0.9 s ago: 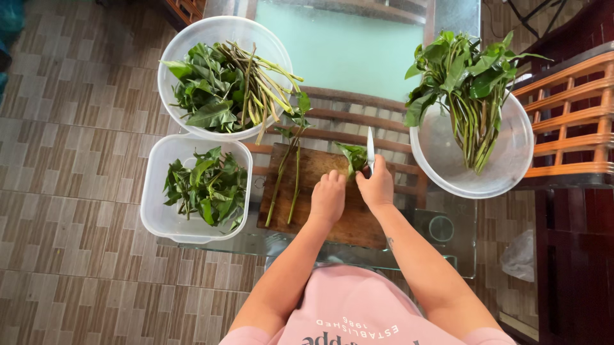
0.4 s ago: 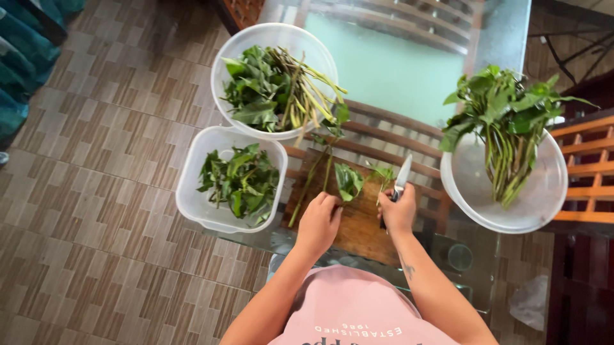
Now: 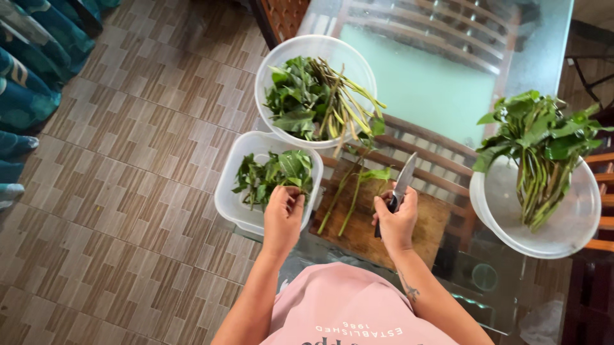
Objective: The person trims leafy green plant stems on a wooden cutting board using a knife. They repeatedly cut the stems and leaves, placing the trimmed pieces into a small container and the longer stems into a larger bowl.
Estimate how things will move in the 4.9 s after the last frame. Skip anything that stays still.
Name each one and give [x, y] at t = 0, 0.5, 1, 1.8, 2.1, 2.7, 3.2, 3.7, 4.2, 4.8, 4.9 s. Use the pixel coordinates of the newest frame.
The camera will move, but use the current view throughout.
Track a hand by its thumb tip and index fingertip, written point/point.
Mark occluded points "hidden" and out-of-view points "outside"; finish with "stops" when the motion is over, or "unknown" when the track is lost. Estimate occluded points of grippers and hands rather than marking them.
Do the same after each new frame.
small knife with dark handle: [398, 192] [319, 165] [367, 171] [362, 95] [361, 80] [423, 173] [412, 207] [422, 223] [421, 232] [416, 241] [417, 241]
broad green leaf cutting: [294, 169] [246, 133] [272, 65] hidden hidden hidden hidden hidden hidden hidden hidden
long green stem with leaves: [343, 182] [343, 182] [343, 182] [346, 169] [347, 164] [349, 150] [353, 170] [369, 204] [364, 208] stops
long trimmed green stem: [352, 204] [352, 204] [352, 204] [347, 131] [345, 98] hidden hidden hidden hidden hidden hidden
left hand: [304, 196]/[301, 194] [254, 158]/[251, 157] [277, 92]/[264, 70] [339, 185]/[342, 171] [343, 191]/[343, 176] [350, 180]/[353, 162] [352, 186]/[357, 173] [367, 215]/[377, 208] [370, 216]/[377, 214] [376, 227]/[377, 222] [376, 227]/[376, 222]
right hand: [376, 198]/[393, 186] [303, 183]/[313, 167] [344, 182]/[362, 178] [346, 113]/[360, 102] [346, 97]/[359, 89] [409, 180]/[414, 181] [401, 217]/[405, 214] [411, 229]/[415, 225] [410, 237]/[415, 234] [414, 249]/[411, 246] [416, 245]/[412, 245]

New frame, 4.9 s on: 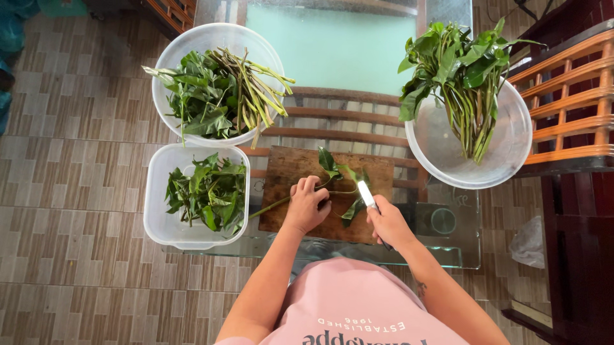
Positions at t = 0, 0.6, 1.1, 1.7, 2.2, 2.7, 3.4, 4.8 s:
small knife with dark handle: [370, 204] [368, 208] [363, 208] [364, 198] [355, 196] [355, 192] [360, 187] [336, 204]
left hand: [328, 203]/[326, 199] [329, 204]/[325, 178] [327, 191]/[324, 186] [330, 187]/[327, 183] [331, 188]/[328, 185] [317, 198]/[316, 188] [317, 197]/[317, 190] [307, 205]/[303, 199]
right hand: [370, 208]/[368, 210] [368, 215]/[363, 211] [363, 215]/[361, 215] [362, 208]/[361, 205] [358, 215]/[362, 209] [365, 211]/[365, 203] [361, 200]/[364, 194] [338, 211]/[339, 213]

